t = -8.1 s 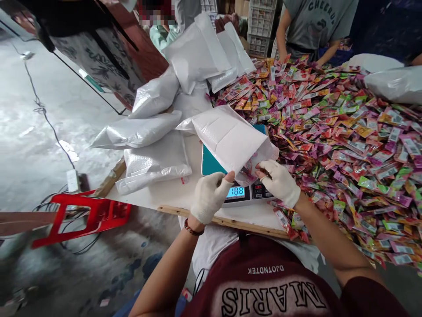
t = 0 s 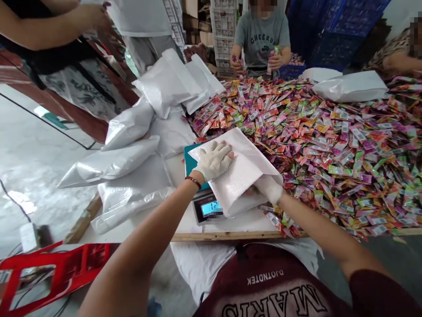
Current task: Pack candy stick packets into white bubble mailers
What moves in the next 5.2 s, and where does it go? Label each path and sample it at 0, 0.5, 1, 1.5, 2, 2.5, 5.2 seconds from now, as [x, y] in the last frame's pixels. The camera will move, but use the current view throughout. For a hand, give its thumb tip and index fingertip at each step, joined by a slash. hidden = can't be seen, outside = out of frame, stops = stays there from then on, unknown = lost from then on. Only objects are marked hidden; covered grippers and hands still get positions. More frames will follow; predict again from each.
white bubble mailer: [237, 169] [237, 158] [231, 159] [222, 164] [223, 155] [221, 160] [193, 105]
left hand: [232, 155]/[232, 148] [218, 149]/[216, 136] [229, 187]/[228, 195] [197, 199]/[209, 189] [195, 186]/[208, 182] [202, 187]/[191, 197] unknown

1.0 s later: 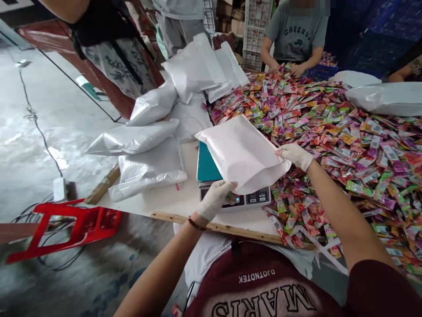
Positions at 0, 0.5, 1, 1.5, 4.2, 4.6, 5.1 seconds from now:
white bubble mailer: [243, 154] [234, 157] [236, 149] [234, 153] [214, 93] stops
white bubble mailer: [388, 99] [388, 99] [388, 99] [388, 99] [388, 99] [388, 99] [233, 154]
left hand: [238, 182]/[235, 190] [205, 188]/[218, 180] [206, 176]/[219, 174] [212, 177]/[200, 185] unknown
right hand: [271, 152]/[276, 158] [264, 185]/[251, 184] [276, 166]/[267, 165] [262, 165]/[268, 167] [291, 157]/[292, 148] [289, 164]/[285, 163] unknown

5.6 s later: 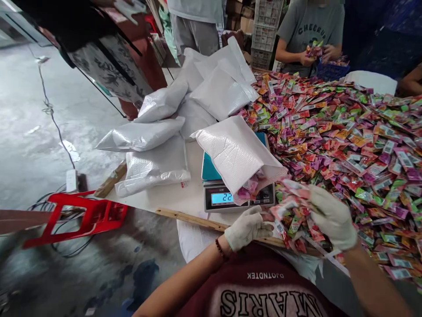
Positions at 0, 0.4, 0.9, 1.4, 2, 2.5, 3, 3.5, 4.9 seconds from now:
white bubble mailer: [237, 157] [237, 157] [237, 157] [236, 152] [236, 152] [236, 152] [235, 152] [228, 148] [228, 148]
left hand: [266, 217]/[267, 211] [272, 222]/[273, 218] [262, 209]/[262, 203] [254, 197]/[253, 204] [262, 229]/[261, 233] [254, 220]/[252, 225] [240, 192]/[241, 200] [240, 209]/[240, 209] [229, 187]/[228, 197]
right hand: [309, 203]/[299, 191] [336, 200]/[341, 180] [263, 193]/[260, 188] [308, 199]/[302, 194] [320, 214]/[304, 206] [308, 201]/[298, 192] unknown

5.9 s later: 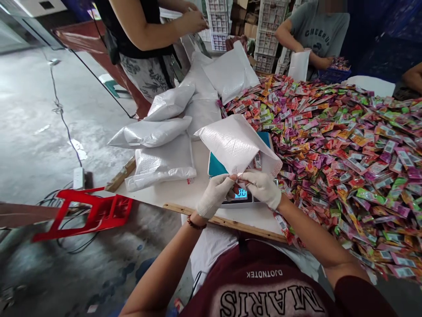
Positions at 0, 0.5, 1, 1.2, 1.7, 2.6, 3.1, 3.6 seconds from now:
white bubble mailer: [237, 146] [236, 148] [233, 155] [235, 154] [234, 151] [241, 120] [250, 71] [250, 71]
white adhesive liner strip: [254, 179] [247, 179] [391, 293] hidden hidden hidden hidden hidden
left hand: [238, 175]/[236, 187] [228, 178]/[224, 189] [209, 178]/[202, 160] [218, 182]/[227, 168] [210, 183]/[212, 187] [192, 159]/[204, 159] [196, 195]/[196, 192] [201, 200]/[202, 203]
right hand: [246, 183]/[236, 181] [256, 187]/[256, 190] [319, 211]/[310, 198] [275, 173]/[263, 164] [272, 169]/[269, 173] [265, 118]/[264, 126] [273, 149]/[273, 147] [278, 171]/[272, 170]

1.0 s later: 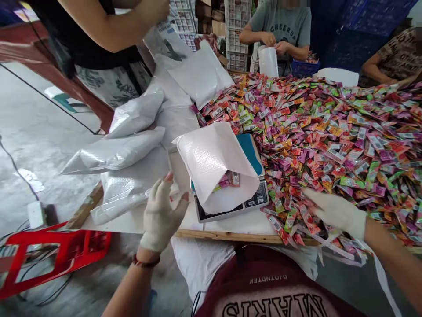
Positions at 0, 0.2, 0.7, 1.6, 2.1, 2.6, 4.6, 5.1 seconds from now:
white bubble mailer: [214, 166] [217, 163] [216, 160] [217, 128] [227, 81] stops
left hand: [191, 196]/[179, 178] [202, 198]/[209, 182] [192, 202]/[195, 205] [163, 182]/[181, 177] [181, 214]/[181, 210] [187, 218]/[189, 220] [181, 218]/[184, 222] [180, 211]/[183, 216]
right hand: [308, 207]/[298, 196] [261, 178]/[247, 170] [258, 173]/[256, 177] [239, 125]/[241, 133] [256, 152]/[256, 149] [265, 172]/[259, 172] unknown

